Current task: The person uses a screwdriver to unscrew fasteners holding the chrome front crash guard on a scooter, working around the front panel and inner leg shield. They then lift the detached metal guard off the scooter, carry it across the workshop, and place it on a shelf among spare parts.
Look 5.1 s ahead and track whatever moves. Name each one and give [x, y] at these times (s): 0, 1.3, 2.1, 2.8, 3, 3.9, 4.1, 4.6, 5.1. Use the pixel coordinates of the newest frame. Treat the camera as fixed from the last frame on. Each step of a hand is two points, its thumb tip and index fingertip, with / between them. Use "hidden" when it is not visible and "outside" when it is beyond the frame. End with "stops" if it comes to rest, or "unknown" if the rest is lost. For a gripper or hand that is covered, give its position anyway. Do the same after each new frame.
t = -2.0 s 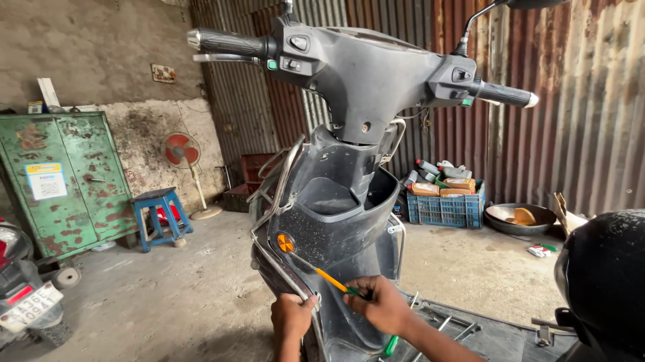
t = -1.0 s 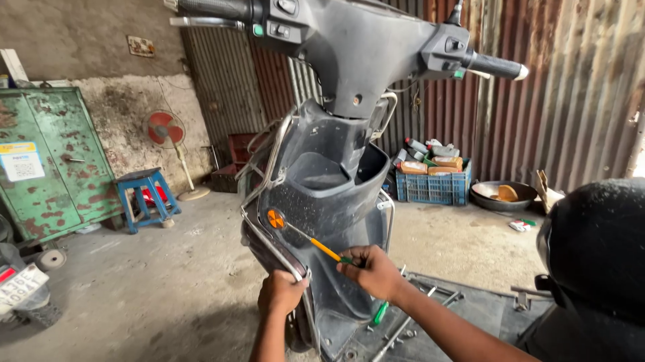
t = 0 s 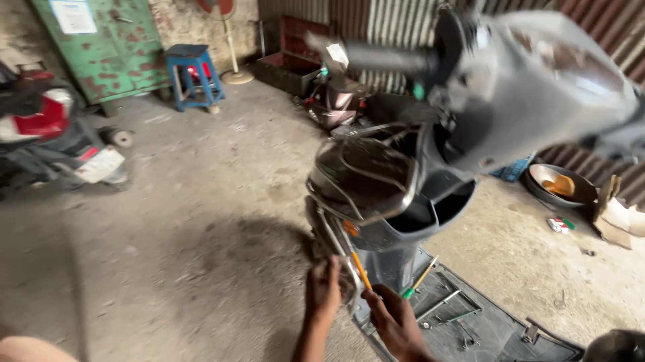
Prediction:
yellow screwdriver with green handle: [362, 274] [311, 228] [314, 164] [344, 154] [361, 141] [488, 174] [500, 195] [507, 208] [551, 210]
left hand: [332, 257]/[344, 269] [305, 182]/[298, 185] [274, 156]/[268, 158] [344, 143]/[339, 150] [362, 140]/[359, 149] [492, 163]/[484, 171] [588, 191]/[564, 203] outside unknown
right hand: [368, 296]/[362, 303] [306, 236]/[307, 251] [309, 160]/[313, 169] [355, 145]/[340, 153] [373, 137]/[371, 138] [496, 183]/[490, 180] [508, 202]/[503, 201] [505, 214]/[510, 211] [507, 200]/[517, 208]

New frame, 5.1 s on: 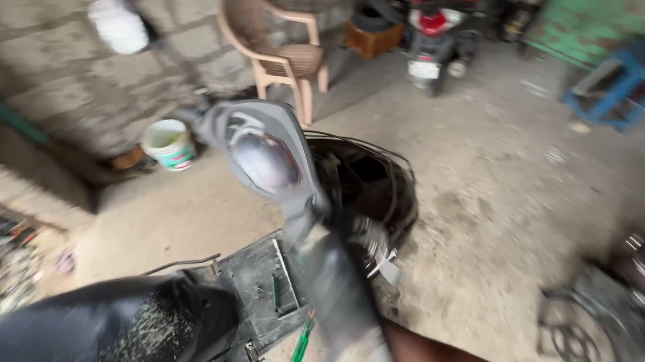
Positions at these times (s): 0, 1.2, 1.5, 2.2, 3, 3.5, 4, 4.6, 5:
yellow screwdriver with green handle: [306, 330] [302, 299] [314, 290] [324, 306] [318, 294] [320, 289] [326, 290] [326, 283] [333, 280]
right hand: [323, 286]/[313, 290] [309, 273]/[298, 291] [332, 268]/[323, 279] [350, 283]/[353, 295] [348, 281]/[345, 288] [352, 269]/[350, 273] [357, 269]/[353, 274] [359, 271]/[353, 274] [356, 273]/[345, 286]

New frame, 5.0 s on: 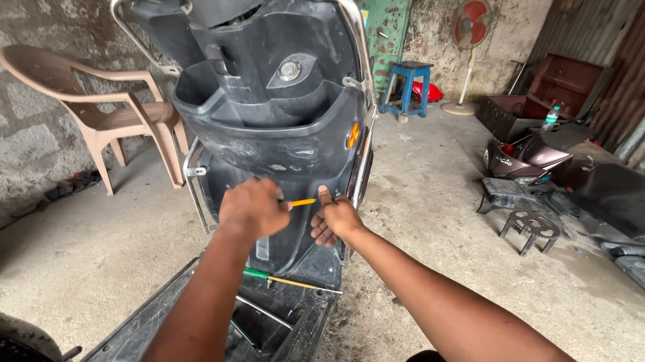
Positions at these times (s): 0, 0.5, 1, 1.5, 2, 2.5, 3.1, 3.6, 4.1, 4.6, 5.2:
yellow screwdriver with green handle: [300, 203] [296, 216] [294, 210] [298, 205] [294, 209] [292, 219] [299, 229] [301, 221] [302, 222] [297, 220] [296, 223]
left hand: [283, 208]/[270, 198] [282, 223]/[273, 217] [279, 223]/[271, 209] [288, 205]/[269, 212] [269, 223]/[273, 207] [279, 226]/[265, 222] [286, 248]/[278, 244] [292, 233]/[279, 237] [291, 225]/[273, 233] [271, 249]/[275, 226] [284, 224]/[268, 227]
right hand: [321, 185]/[316, 222] [337, 185]/[363, 159] [342, 192]/[349, 161] [341, 191]/[349, 161] [346, 183]/[352, 172] [347, 184]/[353, 174] [348, 191]/[359, 183] [351, 191]/[359, 186] [352, 190]/[358, 185] [353, 186]/[349, 171] [349, 189]/[353, 181]

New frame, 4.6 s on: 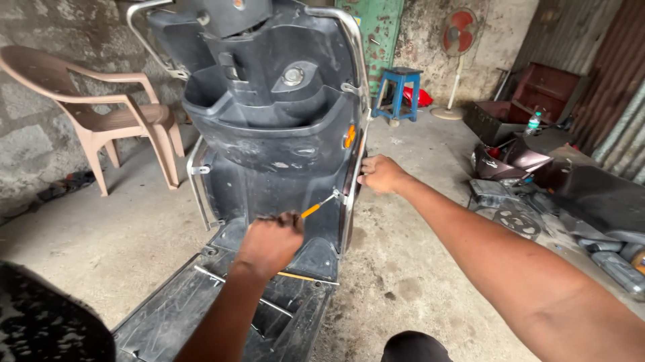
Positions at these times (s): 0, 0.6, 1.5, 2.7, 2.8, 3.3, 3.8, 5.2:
left hand: [284, 238]/[288, 217] [297, 214]/[281, 218] [299, 226]/[286, 224] [296, 214]/[296, 203] [295, 214]/[294, 205] [296, 216]/[292, 208] [295, 220]/[291, 211] [307, 222]/[293, 216]
right hand: [360, 180]/[356, 166] [356, 183]/[360, 175] [386, 151]/[381, 129] [347, 186]/[349, 190] [344, 186]/[350, 187] [344, 184]/[346, 189] [345, 183]/[347, 191] [350, 186]/[351, 193]

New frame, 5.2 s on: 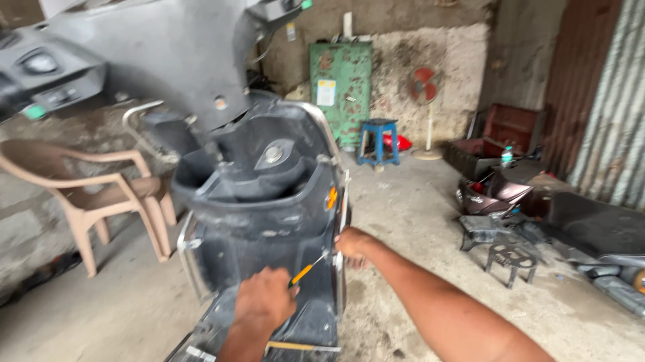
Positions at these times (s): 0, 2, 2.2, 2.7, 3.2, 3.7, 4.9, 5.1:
steel T-handle socket wrench: hidden hidden [324, 321] [449, 220] [420, 178] [418, 177] [411, 180] [409, 191]
left hand: [297, 291]/[283, 287] [276, 273]/[271, 274] [307, 237]/[302, 240] [354, 222]/[340, 206] [350, 208]/[331, 180] [350, 205]/[338, 171] [348, 198]/[339, 174] [349, 198]/[338, 174]
right hand: [336, 245]/[338, 251] [346, 346]/[346, 348] [370, 322]/[366, 323] [473, 217]/[482, 244] [457, 185]/[462, 201] [458, 182]/[458, 197] [492, 204]/[471, 194] [477, 231]/[464, 212]

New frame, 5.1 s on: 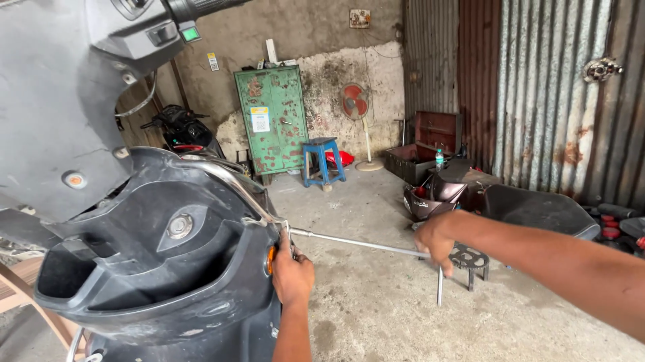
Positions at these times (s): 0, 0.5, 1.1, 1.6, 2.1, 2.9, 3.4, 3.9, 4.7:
steel T-handle socket wrench: [367, 244] [357, 230] [354, 228] [388, 329] hidden hidden outside stops
right hand: [448, 274]/[430, 251] [411, 244]/[413, 240] [410, 232]/[399, 220] [423, 327]/[416, 323] [311, 224]/[304, 228] [297, 233]/[294, 238] [295, 222]/[296, 233] [296, 219]/[297, 225] [293, 224]/[294, 232]

